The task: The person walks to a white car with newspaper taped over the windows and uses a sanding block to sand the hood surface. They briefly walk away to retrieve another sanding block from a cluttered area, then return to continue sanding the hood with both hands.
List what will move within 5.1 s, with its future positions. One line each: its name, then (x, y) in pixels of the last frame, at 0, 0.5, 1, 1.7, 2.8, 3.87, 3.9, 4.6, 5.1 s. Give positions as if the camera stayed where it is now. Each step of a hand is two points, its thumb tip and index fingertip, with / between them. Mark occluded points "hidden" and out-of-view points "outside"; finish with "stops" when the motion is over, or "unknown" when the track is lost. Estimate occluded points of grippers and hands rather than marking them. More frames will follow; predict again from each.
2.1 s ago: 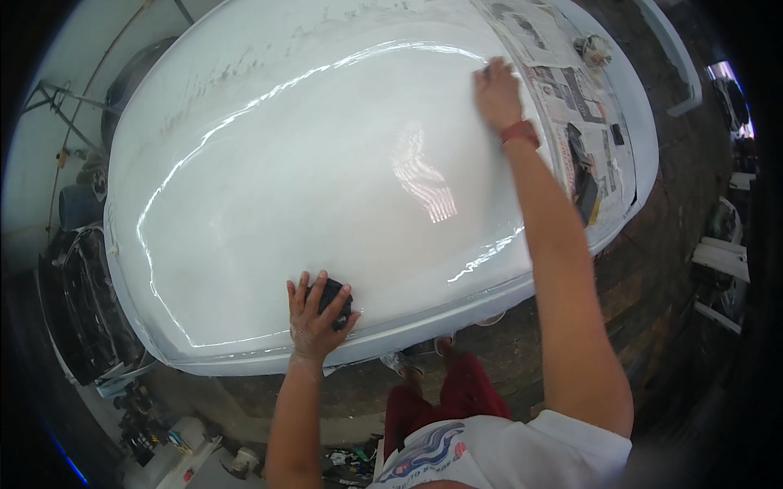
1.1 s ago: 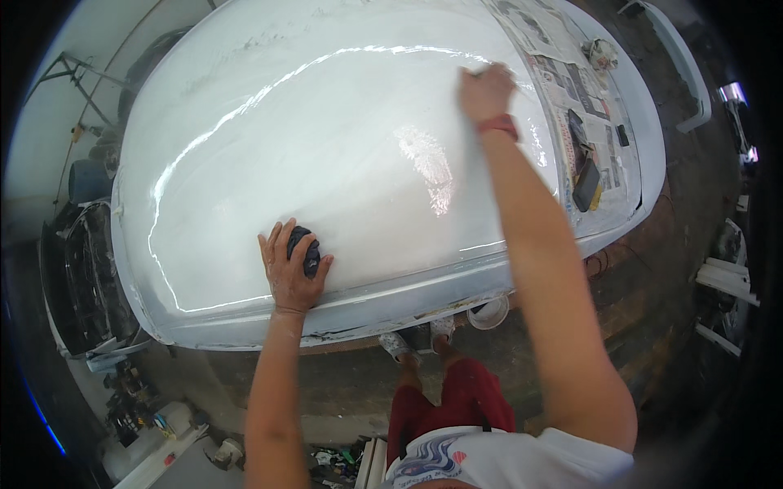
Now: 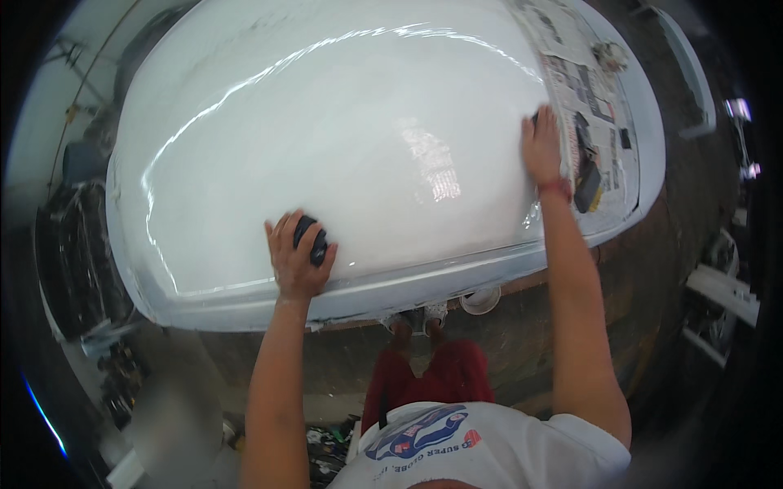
dark wet rag: (310, 240) (310, 240) (187, 280) (169, 278) stops
small dark sanding block: (537, 120) (502, 186) (338, 186) (230, 140) (351, 32) (208, 94) (197, 104) (215, 77) (387, 7)
left hand: (330, 246)/(318, 227) (317, 239)/(307, 236) (194, 271)/(179, 271) (171, 270)/(162, 267) stops
right hand: (523, 126)/(543, 111) (478, 195)/(489, 162) (340, 205)/(334, 174) (232, 165)/(228, 133) (336, 41)/(351, 15) (196, 112)/(201, 82) (187, 120)/(191, 90) (206, 90)/(211, 64) (364, 16)/outside

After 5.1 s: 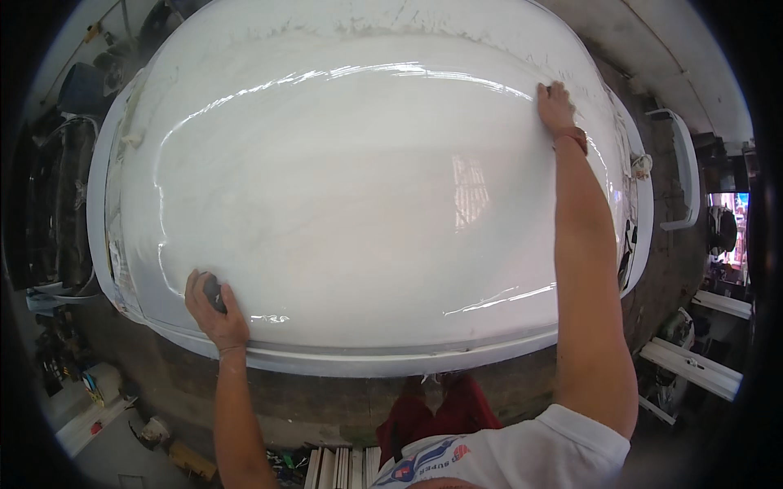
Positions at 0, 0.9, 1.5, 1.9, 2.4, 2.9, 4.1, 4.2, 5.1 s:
dark wet rag: (214, 293) (219, 289) (218, 289) (224, 285) (214, 289) (207, 278) (424, 348) (376, 338) (405, 305)
small dark sanding block: (551, 92) (460, 70) (277, 139) (561, 188) (509, 226) (500, 291) (289, 314) (275, 312) (181, 293)
left hand: (222, 288)/(207, 275) (227, 285)/(210, 272) (227, 281)/(210, 269) (232, 279)/(214, 268) (226, 279)/(208, 269) (216, 272)/(201, 258) (302, 311)/(275, 288) (356, 292)/(334, 271) (208, 276)/(180, 266)
right hand: (532, 89)/(548, 81) (444, 80)/(452, 57) (278, 159)/(283, 118) (534, 186)/(552, 166) (487, 245)/(507, 211) (481, 308)/(503, 273) (404, 352)/(404, 342) (355, 346)/(369, 327) (395, 316)/(391, 288)

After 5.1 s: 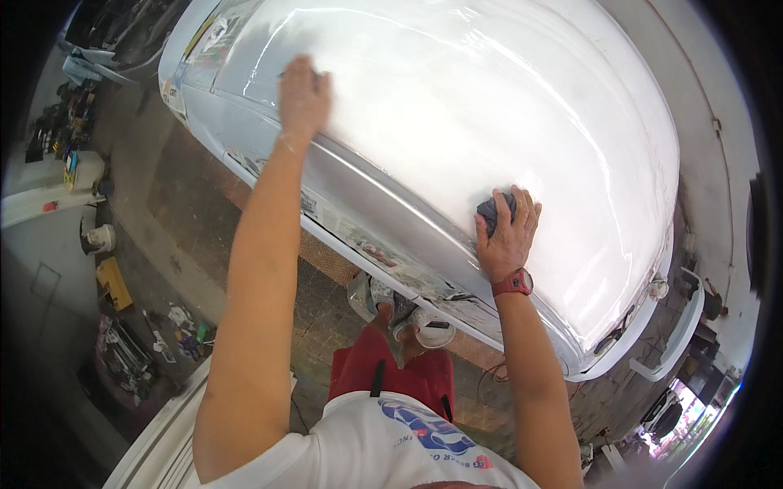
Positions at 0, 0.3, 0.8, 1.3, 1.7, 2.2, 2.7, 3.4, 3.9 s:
dark wet rag: (495, 211) (495, 213) (503, 258) (498, 258) (500, 261) (505, 266) (502, 268) (445, 157) (441, 197)
small dark sanding block: (300, 76) (349, 93) (463, 165) (383, 115) (321, 73) (578, 132) (299, 42) (363, 112) (277, 84)
left hand: (341, 79)/(319, 57) (382, 89)/(347, 68) (497, 201)/(484, 160) (423, 134)/(397, 104) (355, 72)/(334, 51) (579, 160)/(585, 131) (318, 35)/(297, 24) (392, 126)/(375, 94) (297, 78)/(273, 68)
right hand: (479, 217)/(496, 191) (479, 214)/(495, 190) (486, 264)/(503, 237) (480, 268)/(496, 240) (478, 272)/(495, 244) (484, 277)/(499, 253) (480, 279)/(495, 254) (424, 158)/(441, 158) (412, 217)/(427, 183)

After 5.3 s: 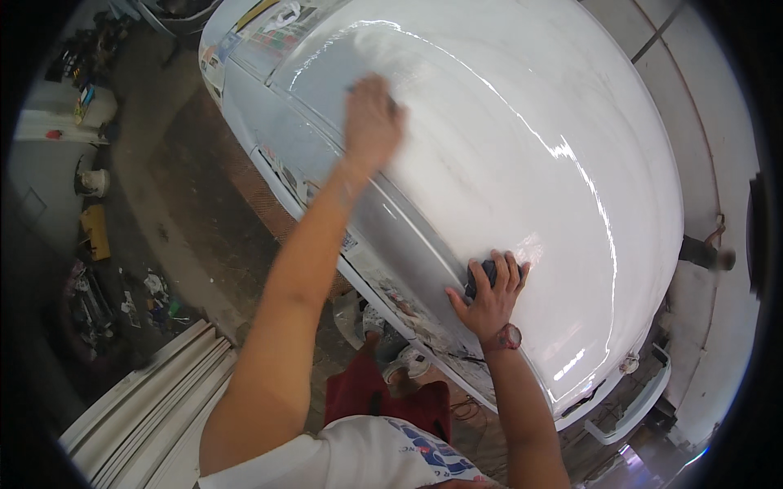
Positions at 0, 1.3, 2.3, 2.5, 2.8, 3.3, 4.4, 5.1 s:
dark wet rag: (485, 278) (421, 449) (373, 427) (389, 423) (378, 387) (341, 387) (339, 367) (393, 362)
small dark sanding block: (374, 99) hidden (348, 333) (322, 323) (299, 313) (348, 340) (302, 284) (302, 328)
gray plastic step stool: (373, 330) (373, 330) (373, 330) (373, 330) (373, 330) (373, 330) (326, 272) (318, 258)
left hand: (401, 109)/(379, 78) (497, 260)/(504, 228) (344, 334)/(353, 324) (303, 331)/(304, 324) (303, 315)/(302, 309) (353, 331)/(354, 334) (308, 276)/(309, 273) (304, 314)/(308, 320)
right hand: (451, 288)/(473, 264) (415, 445)/(419, 445) (385, 421)/(380, 421) (401, 413)/(393, 417) (386, 381)/(385, 379) (352, 383)/(350, 382) (348, 363)/(348, 363) (399, 353)/(406, 359)

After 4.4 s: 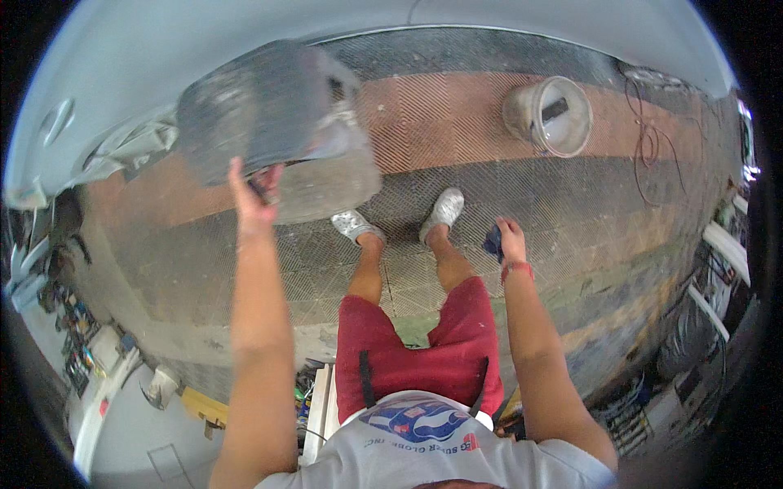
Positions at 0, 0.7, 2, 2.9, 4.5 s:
dark wet rag: (493, 241) (543, 150) (459, 132) (501, 147) hidden
small dark sanding block: (259, 186) (372, 251) (297, 184) (278, 300) hidden
gray plastic step stool: (272, 126) (243, 142) stops
white plastic bucket: (552, 115) (549, 114) (459, 121) stops
left hand: (234, 158)/(254, 161) (348, 229)/(369, 230) (281, 167)/(274, 173) (257, 303)/(260, 292) unknown
right hand: (498, 217)/(497, 219) (534, 129)/(550, 128) (454, 113)/(459, 117) (514, 136)/(508, 126) unknown

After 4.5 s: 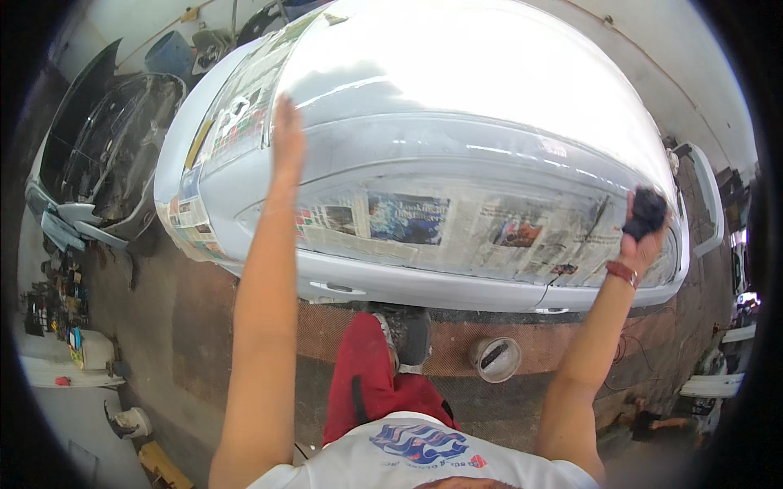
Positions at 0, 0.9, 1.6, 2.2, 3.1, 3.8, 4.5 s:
dark wet rag: (645, 213) (473, 112) (475, 110) (472, 113) (470, 114) (480, 120) (419, 79)
small dark sanding block: hidden (335, 83) (288, 91) (296, 43) (310, 43) (406, 60) (369, 83)
left hand: (291, 108)/(283, 99) (349, 99)/(342, 80) (300, 99)/(293, 82) (309, 43)/(301, 38) (323, 50)/(319, 40) (411, 82)/(416, 61) (389, 100)/(383, 78)
right hand: (669, 213)/(658, 195) (461, 127)/(465, 91) (465, 129)/(466, 91) (463, 136)/(463, 95) (461, 138)/(462, 95) (470, 141)/(472, 100) (407, 77)/(420, 78)

